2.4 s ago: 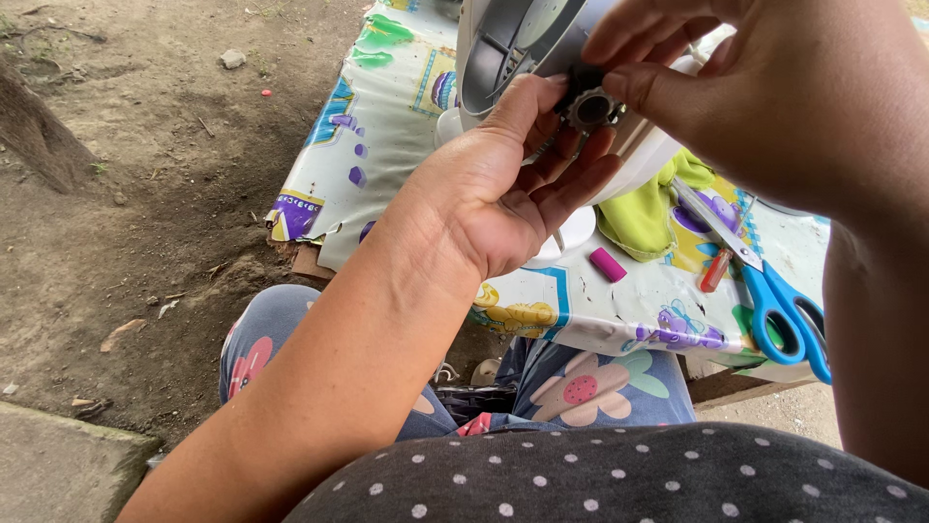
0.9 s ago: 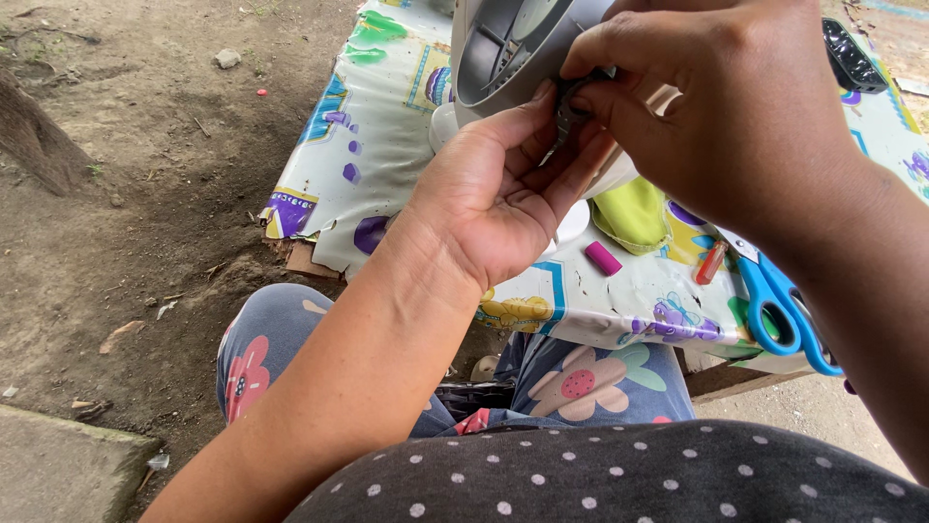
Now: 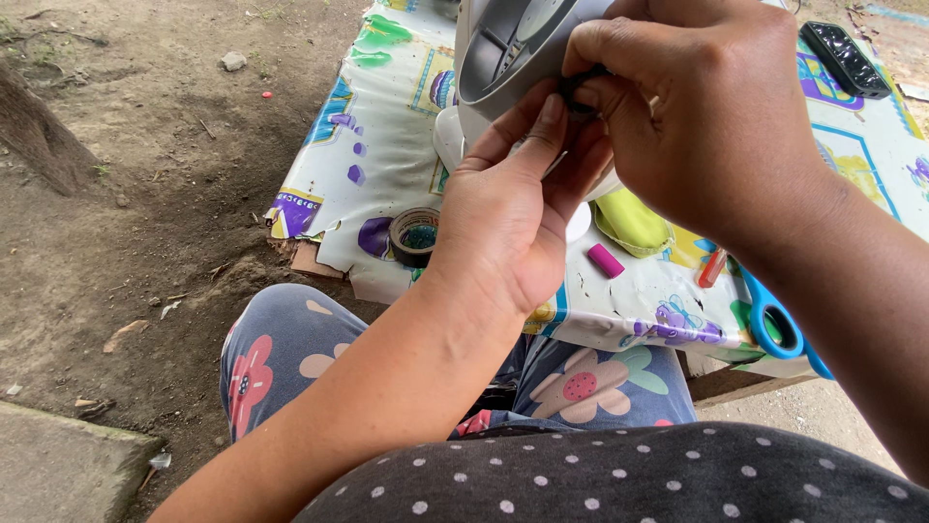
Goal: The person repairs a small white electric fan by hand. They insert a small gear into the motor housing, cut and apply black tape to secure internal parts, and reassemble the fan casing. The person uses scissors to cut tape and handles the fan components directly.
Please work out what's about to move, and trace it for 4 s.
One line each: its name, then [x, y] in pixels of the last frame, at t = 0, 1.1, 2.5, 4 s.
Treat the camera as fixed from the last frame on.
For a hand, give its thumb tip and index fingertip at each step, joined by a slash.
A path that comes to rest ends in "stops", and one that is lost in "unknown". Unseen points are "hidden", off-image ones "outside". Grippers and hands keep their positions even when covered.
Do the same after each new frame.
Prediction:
small white and grey electric fan: [534, 73] [561, 94] [569, 114] [568, 116]
left hand: [550, 108]/[559, 92] [567, 100]/[562, 90] [559, 92]/[551, 95] [545, 75]/[547, 66]
right hand: [613, 87]/[592, 74] [614, 72]/[589, 66] [601, 70]/[580, 70] [601, 93]/[614, 56]

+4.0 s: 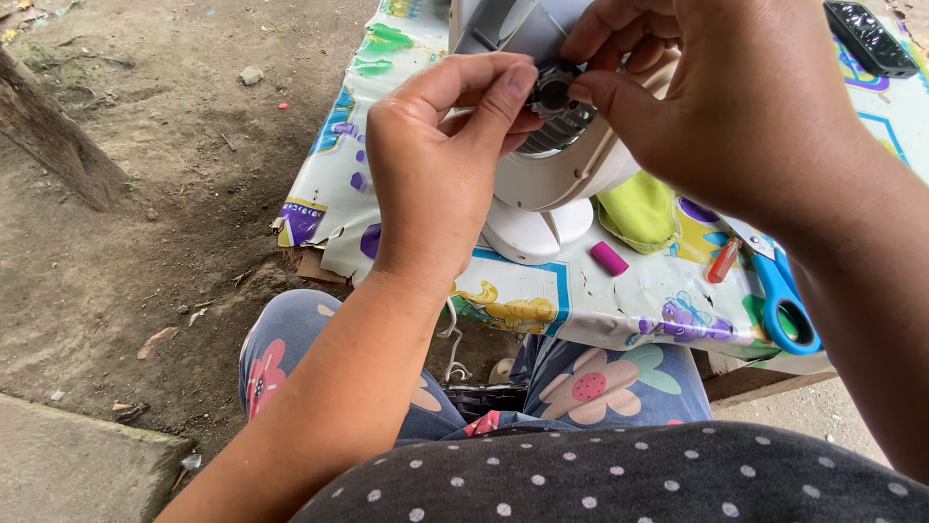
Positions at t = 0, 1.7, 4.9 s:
small white and grey electric fan: [552, 116] hidden [627, 91]
left hand: [525, 76]/[529, 67] [555, 132]/[486, 142] [626, 156]/[600, 62]

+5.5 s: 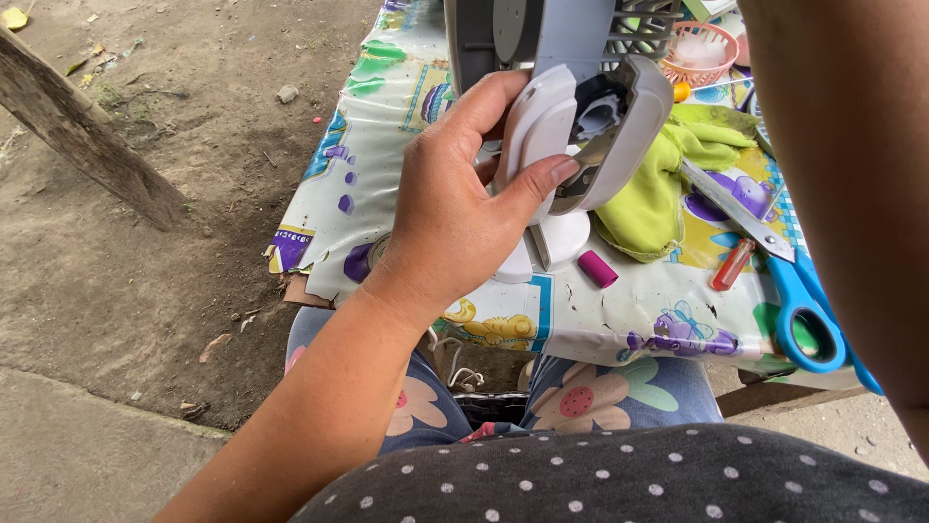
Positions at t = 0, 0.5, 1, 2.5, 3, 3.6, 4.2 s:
small white and grey electric fan: [569, 105] [563, 99] [574, 104] [568, 131] [585, 132] [609, 132] [614, 133]
left hand: [575, 165]/[543, 86] [560, 130]/[564, 96] [598, 153]/[563, 83] [536, 61]/[570, 49] [559, 73]/[582, 59] [583, 128]/[589, 45] [593, 121]/[591, 61]

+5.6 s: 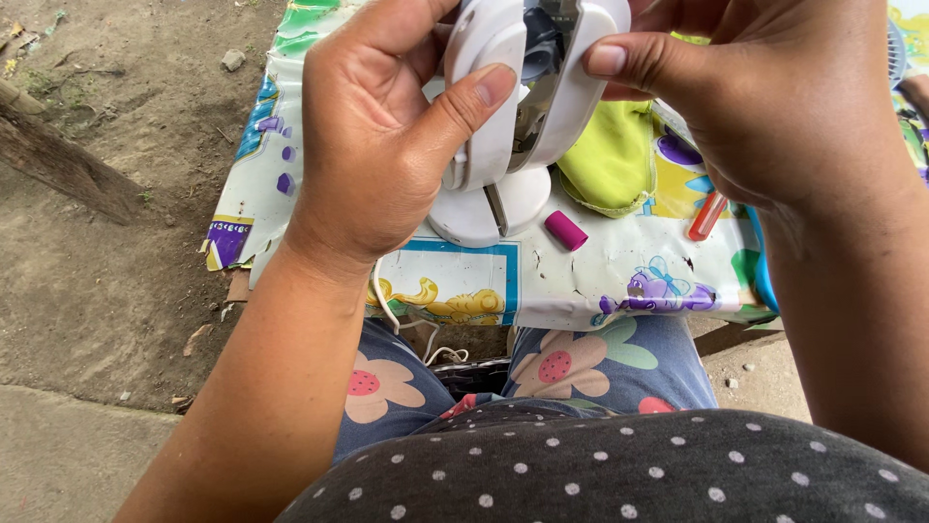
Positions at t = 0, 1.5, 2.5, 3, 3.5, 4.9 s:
small white and grey electric fan: [520, 99] [508, 100] [510, 108] [506, 112] [500, 104] [524, 88]
left hand: [505, 83]/[493, 3] [501, 88]/[486, 1] [510, 89]/[503, 24] [511, 95]/[505, 32] [500, 101]/[497, 25] [482, 88]/[445, 4]
right hand: [600, 59]/[632, 24] [601, 77]/[626, 16] [599, 60]/[623, 21] [589, 67]/[606, 21] [559, 86]/[594, 12] [581, 82]/[613, 29]

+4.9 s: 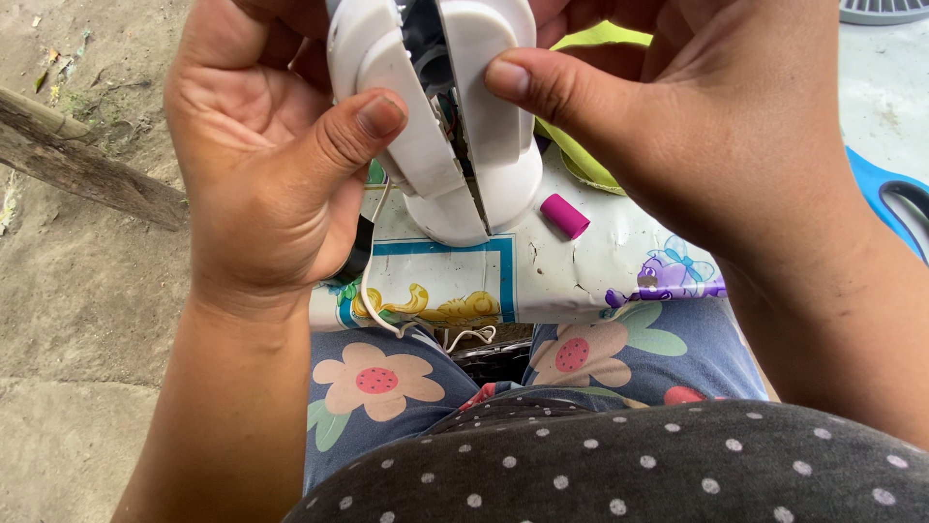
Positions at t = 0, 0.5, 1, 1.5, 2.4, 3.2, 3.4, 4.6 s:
small white and grey electric fan: [450, 102] [454, 100] [456, 98] [457, 96] [461, 103] [458, 86] [449, 91] [482, 94]
left hand: [394, 114]/[343, 24] [396, 120]/[351, 19] [385, 108]/[347, 24] [379, 92]/[348, 22] outside outside unknown
right hand: [517, 83]/[547, 12] [526, 74]/[545, 16] [532, 68]/[553, 0] [559, 58]/outside [518, 55]/[548, 4] [548, 48]/outside [537, 42]/outside [543, 54]/outside

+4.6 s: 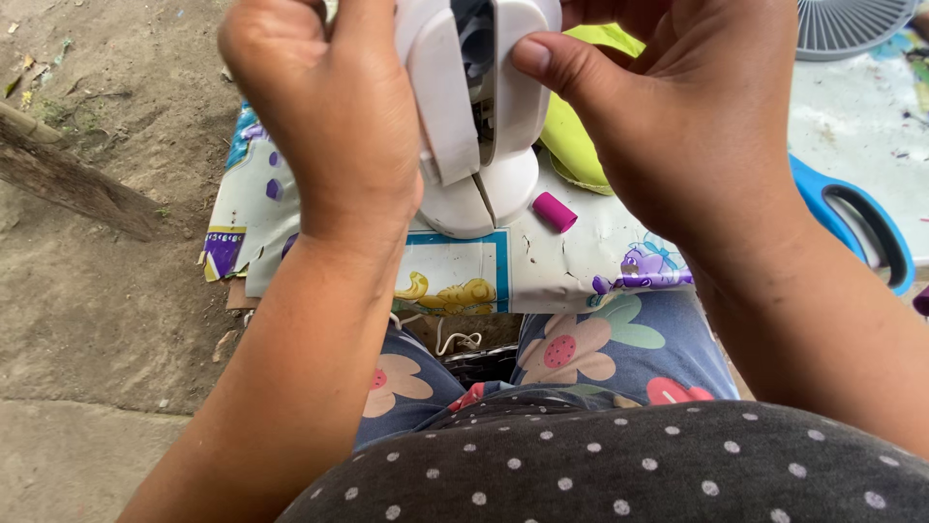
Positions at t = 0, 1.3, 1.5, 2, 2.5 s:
small white and grey electric fan: [476, 99] [460, 102] [454, 104] [457, 103] [459, 98]
left hand: outside/[377, 31] outside/[352, 50] outside/[342, 53] outside/[328, 46] outside/[347, 10]
right hand: [532, 65]/[565, 0] [525, 72]/[546, 40] [523, 70]/[539, 31] [531, 68]/[537, 41] [495, 94]/[518, 13]

